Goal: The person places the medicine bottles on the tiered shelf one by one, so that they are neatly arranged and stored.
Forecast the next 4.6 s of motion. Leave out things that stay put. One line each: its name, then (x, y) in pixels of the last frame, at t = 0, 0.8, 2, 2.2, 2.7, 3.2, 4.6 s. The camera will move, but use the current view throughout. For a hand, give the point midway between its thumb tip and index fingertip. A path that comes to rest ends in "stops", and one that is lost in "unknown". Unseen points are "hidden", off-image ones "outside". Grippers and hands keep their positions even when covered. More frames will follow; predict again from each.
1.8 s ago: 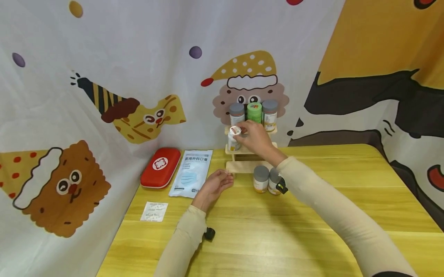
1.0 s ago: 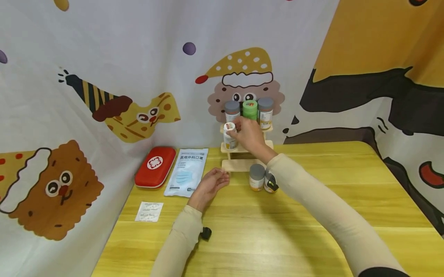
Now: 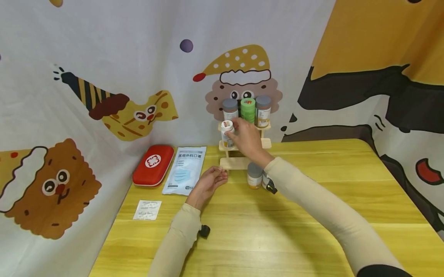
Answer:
gray-capped bottle with white and orange label: (266, 180) (266, 180) (266, 180) (266, 180) (272, 177) (272, 177) (266, 151)
right hand: (230, 127) (247, 136) (272, 170) (272, 171) (273, 172) (273, 172) (267, 145)

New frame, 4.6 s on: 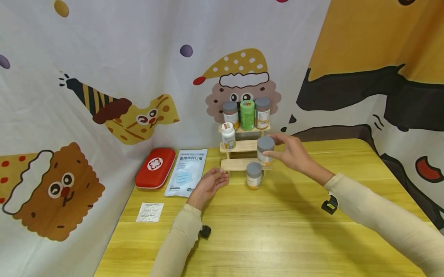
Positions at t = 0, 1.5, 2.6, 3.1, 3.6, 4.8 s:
gray-capped bottle with white and orange label: (265, 151) (246, 135) stops
right hand: (267, 145) (248, 129) (247, 129) (247, 129) (248, 129) (254, 160)

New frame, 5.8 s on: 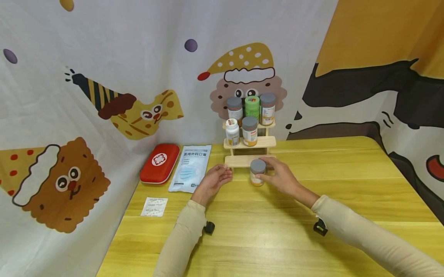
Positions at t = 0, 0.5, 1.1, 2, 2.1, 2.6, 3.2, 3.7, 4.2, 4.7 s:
gray-capped bottle with white and orange label: (258, 172) (258, 173) (257, 172) (260, 158) (260, 156) (263, 142) (267, 133) stops
right hand: (259, 167) (259, 168) (258, 168) (262, 156) (263, 154) (266, 140) (270, 131) (269, 126) stops

